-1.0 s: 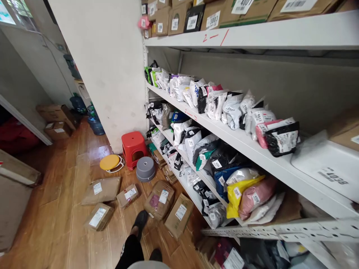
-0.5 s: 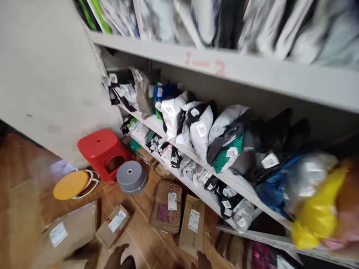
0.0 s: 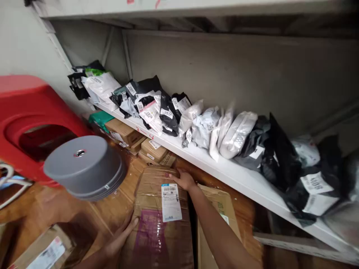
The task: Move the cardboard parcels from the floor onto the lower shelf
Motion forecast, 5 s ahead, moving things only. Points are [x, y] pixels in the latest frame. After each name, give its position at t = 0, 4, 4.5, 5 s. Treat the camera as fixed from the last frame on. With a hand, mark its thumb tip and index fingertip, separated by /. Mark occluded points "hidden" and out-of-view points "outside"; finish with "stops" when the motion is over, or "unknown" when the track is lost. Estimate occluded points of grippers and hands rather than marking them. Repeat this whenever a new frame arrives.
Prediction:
cardboard box with purple print: [160, 220] [190, 176] stops
small box with red tape: [45, 253] [109, 240] [148, 223] [148, 217]
left hand: [136, 216]/[137, 212] outside/[105, 229] [164, 161]/[154, 144] [160, 154]/[150, 138]

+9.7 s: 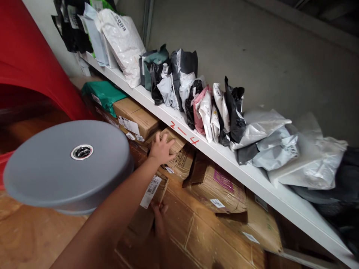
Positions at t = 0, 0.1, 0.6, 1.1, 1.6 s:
small box with red tape: hidden [147, 206] [185, 177] [182, 165] [183, 162]

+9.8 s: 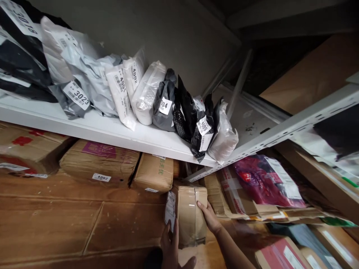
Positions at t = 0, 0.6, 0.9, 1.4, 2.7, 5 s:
taped box with blue-edged label: [188, 214] [188, 210] [187, 208] [188, 216] [198, 208] hidden
left hand: [191, 259]/[174, 224] [177, 240]/[178, 214] [172, 240]/[178, 209] [150, 194]/[147, 179] [188, 248]/[185, 212] unknown
right hand: [198, 201]/[194, 198] [196, 189]/[194, 186] [192, 209]/[202, 197] [185, 213]/[205, 193] [217, 197]/[207, 206] unknown

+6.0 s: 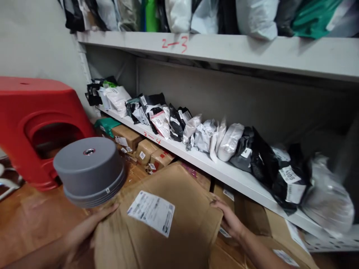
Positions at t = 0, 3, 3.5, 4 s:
taped box with blue-edged label: [278, 238] [267, 223] [262, 228] [256, 226]
large flat cardboard parcel: [160, 224] [152, 147] stops
right hand: [212, 201]/[207, 193] [266, 227]/[307, 243] [288, 246]/[290, 254] [280, 237]/[279, 226]

